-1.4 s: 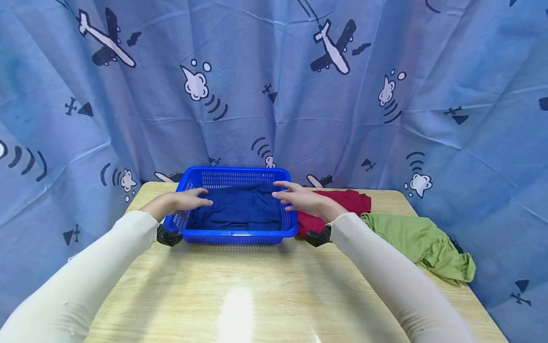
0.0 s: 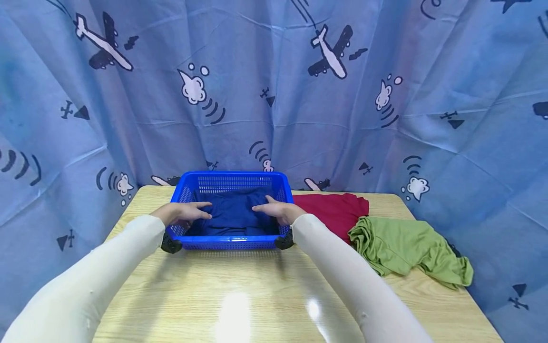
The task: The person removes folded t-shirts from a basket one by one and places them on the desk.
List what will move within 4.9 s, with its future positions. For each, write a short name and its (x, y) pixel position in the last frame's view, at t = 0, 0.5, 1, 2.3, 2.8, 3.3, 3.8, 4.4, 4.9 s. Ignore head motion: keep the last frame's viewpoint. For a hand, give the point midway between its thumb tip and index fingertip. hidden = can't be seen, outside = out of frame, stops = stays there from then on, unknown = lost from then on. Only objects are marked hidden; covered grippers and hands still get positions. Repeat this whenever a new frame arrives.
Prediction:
folded navy blue t-shirt: (234, 212) (234, 212) (232, 214) (229, 209) (231, 203) (236, 200) (251, 200) (273, 203) (292, 207)
left hand: (221, 211) (223, 212) (225, 217) (214, 202) (212, 194) (214, 191) (225, 192) (245, 196) (261, 198)
right hand: (270, 203) (270, 202) (264, 206) (267, 198) (272, 190) (280, 185) (297, 185) (321, 190) (339, 195)

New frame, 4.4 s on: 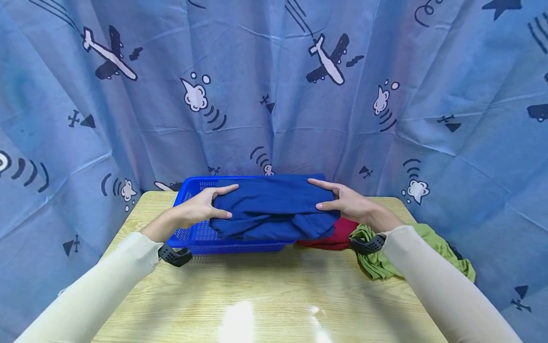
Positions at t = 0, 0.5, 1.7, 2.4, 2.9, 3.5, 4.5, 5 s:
folded navy blue t-shirt: (273, 206) (291, 210) (339, 229) (361, 245) (361, 261) (337, 271) (328, 277) (328, 277)
left hand: (246, 199) (262, 201) (309, 219) (329, 237) (326, 260) (303, 271) (297, 279) (297, 280)
right hand: (320, 193) (339, 198) (386, 216) (404, 230) (398, 244) (378, 257) (369, 268) (370, 268)

